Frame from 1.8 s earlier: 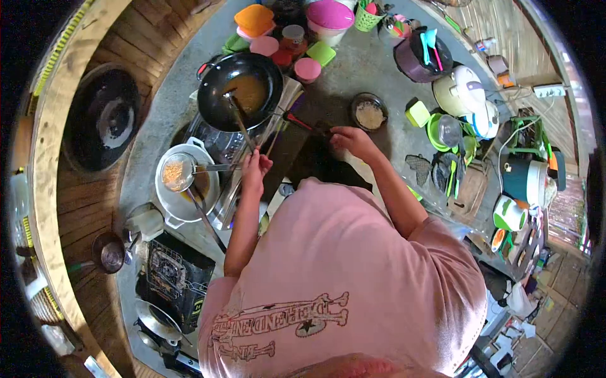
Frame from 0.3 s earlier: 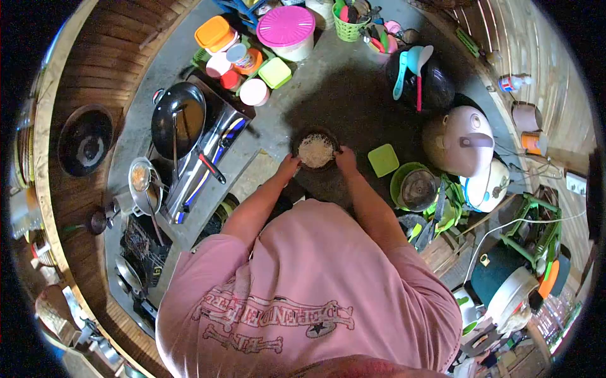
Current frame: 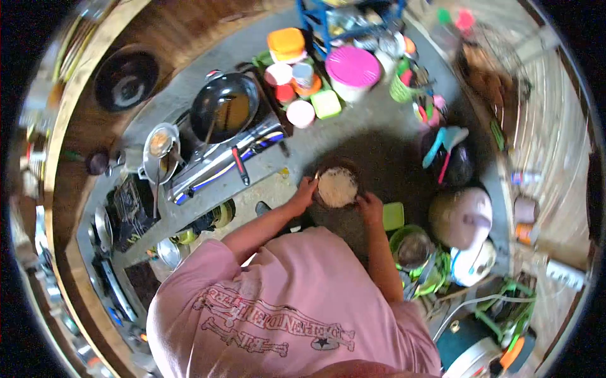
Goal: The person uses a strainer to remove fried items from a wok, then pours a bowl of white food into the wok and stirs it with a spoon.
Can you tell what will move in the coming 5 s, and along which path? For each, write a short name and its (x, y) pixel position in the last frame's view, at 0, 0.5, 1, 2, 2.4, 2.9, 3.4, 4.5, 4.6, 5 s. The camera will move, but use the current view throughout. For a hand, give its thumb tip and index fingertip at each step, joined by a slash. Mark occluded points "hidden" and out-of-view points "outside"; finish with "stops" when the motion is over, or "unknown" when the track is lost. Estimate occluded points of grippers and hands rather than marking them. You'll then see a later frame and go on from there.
metal bowl of white shredded food: (337, 185) (266, 190) (187, 199) (160, 134) (155, 128) (163, 135) (155, 146) (155, 175) (157, 175) (161, 173)
handful of white shredded food: hidden hidden hidden (211, 96) (209, 85) (218, 97) (223, 112) stops
left hand: (318, 183)/(313, 173) (244, 183)/(257, 175) (183, 193)/(196, 185) (160, 140)/(169, 131) (156, 149)/(164, 137) (158, 164)/(167, 154) (154, 171)/(164, 159) (157, 178)/(169, 169) unknown
right hand: (359, 195)/(361, 194) (298, 195)/(303, 175) (202, 203)/(195, 202) (194, 94)/(194, 91) (193, 80)/(193, 78) (208, 83)/(206, 81) (206, 89)/(205, 88) (176, 180)/(172, 178) (175, 177)/(173, 176) (176, 170)/(173, 170)

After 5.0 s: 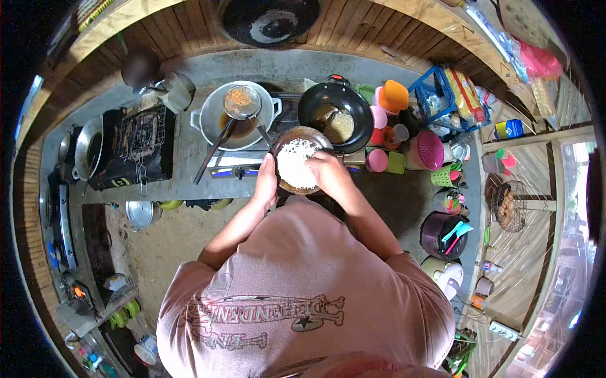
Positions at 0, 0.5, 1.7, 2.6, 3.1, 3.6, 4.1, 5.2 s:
metal bowl of white shredded food: (301, 161) (303, 156) (294, 152) (302, 163) (309, 163) (303, 161) (291, 163) (300, 173)
left hand: (268, 152)/(281, 148) (269, 150)/(281, 145) (257, 151)/(268, 145) (264, 157)/(276, 153) (271, 156)/(283, 152) (264, 156)/(277, 151) (255, 155)/(267, 150) (264, 159)/(276, 156)
right hand: (312, 166)/(308, 163) (319, 148)/(316, 141) (332, 83)/(326, 82) (357, 81)/(353, 78) (368, 104)/(361, 103) (347, 80)/(345, 78) (362, 101)/(359, 99) (367, 136)/(369, 127)

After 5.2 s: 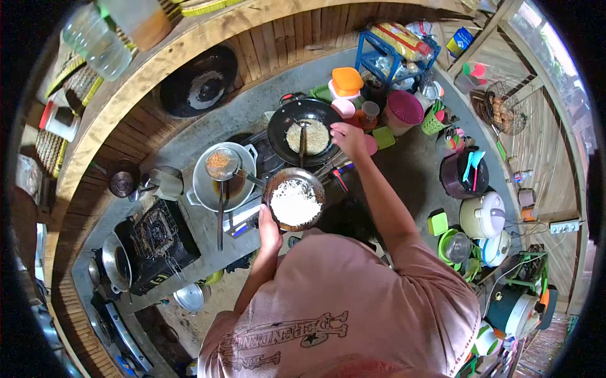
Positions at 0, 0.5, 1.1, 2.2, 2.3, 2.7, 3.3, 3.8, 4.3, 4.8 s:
metal bowl of white shredded food: (294, 198) (338, 185) (386, 198) (400, 215) stops
long-handled metal cooking spoon: (302, 145) (302, 145) (302, 145) (302, 145) (302, 145) (302, 145) (302, 152) (325, 141) (323, 143) (340, 123)
left hand: (261, 203)/(271, 194) (314, 184)/(324, 177) (376, 184)/(378, 183) (380, 212)/(379, 213) (364, 217)/(361, 216) (334, 215)/(335, 210) (314, 219)/(318, 215) (318, 215)/(321, 213) (333, 206)/(334, 202) (347, 186)/(347, 184)
right hand: (335, 133)/(333, 125) (374, 149)/(366, 141) (418, 191)/(412, 190) (415, 211)/(415, 206) (408, 211)/(407, 207) (350, 198)/(338, 196) (302, 170)/(301, 177) (337, 157)/(340, 158) (347, 155)/(351, 152) (362, 132)/(360, 126)

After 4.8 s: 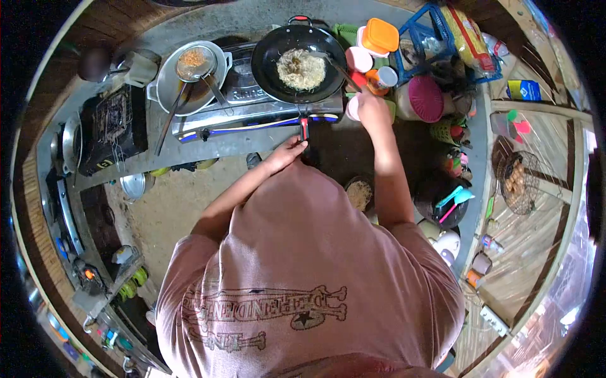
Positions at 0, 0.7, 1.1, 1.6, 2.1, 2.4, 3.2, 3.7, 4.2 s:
long-handled metal cooking spoon: (341, 72) (320, 61) (325, 54) (347, 53) (342, 70) (346, 77) (337, 85) (349, 86) (355, 80)
left hand: (308, 143)/(311, 139) (295, 131)/(290, 139) (286, 126)/(291, 142) (289, 129)/(296, 144) (296, 131)/(301, 146) (296, 134)/(298, 146) (267, 131)/(268, 139) (269, 132)/(271, 141) (275, 138)/(276, 147)
right hand: (359, 95)/(360, 87) (341, 69)/(340, 71) (345, 65)/(345, 68) (372, 72)/(370, 65) (371, 84)/(367, 78) (375, 90)/(372, 84) (371, 97)/(364, 88) (385, 98)/(378, 89) (388, 98)/(380, 87)

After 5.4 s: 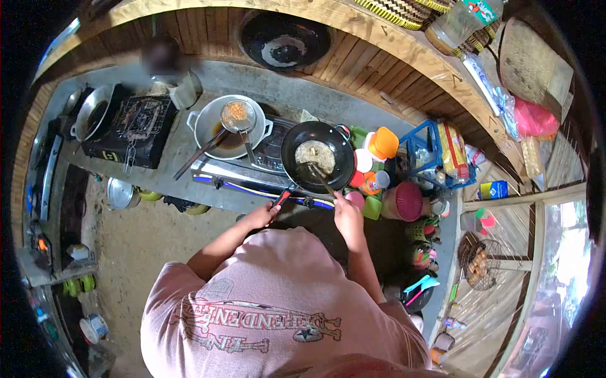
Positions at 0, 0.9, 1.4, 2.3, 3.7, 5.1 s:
long-handled metal cooking spoon: (324, 182) (308, 189) (315, 192) (325, 181) (358, 182) (339, 167)
left hand: (280, 205)/(275, 211) (269, 201)/(265, 205) (269, 200)/(265, 204) (273, 200)/(271, 205) (291, 201)/(287, 209) (273, 192)/(271, 200)
right hand: (337, 199)/(338, 191) (319, 213)/(322, 202) (319, 212)/(322, 204) (334, 205)/(334, 195) (374, 198)/(372, 195) (350, 188)/(351, 178)

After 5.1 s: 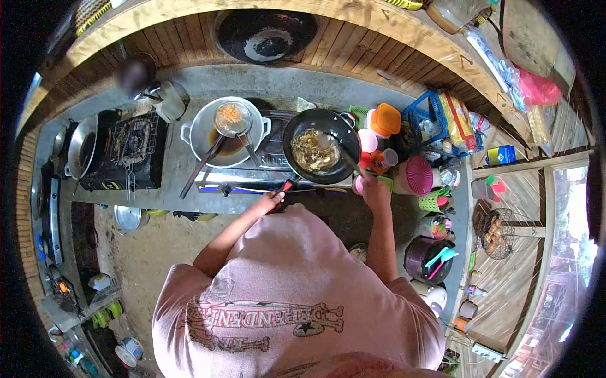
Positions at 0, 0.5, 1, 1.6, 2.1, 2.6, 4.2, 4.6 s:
long-handled metal cooking spoon: (347, 157) (338, 164) (345, 156) (345, 158) (355, 153) (351, 150) (345, 151) (335, 158)
right hand: (362, 178)/(361, 166) (353, 180)/(351, 174) (357, 175)/(357, 167) (360, 174)/(358, 167) (364, 177)/(364, 166) (362, 177)/(361, 168) (359, 176)/(358, 167) (355, 177)/(353, 170)

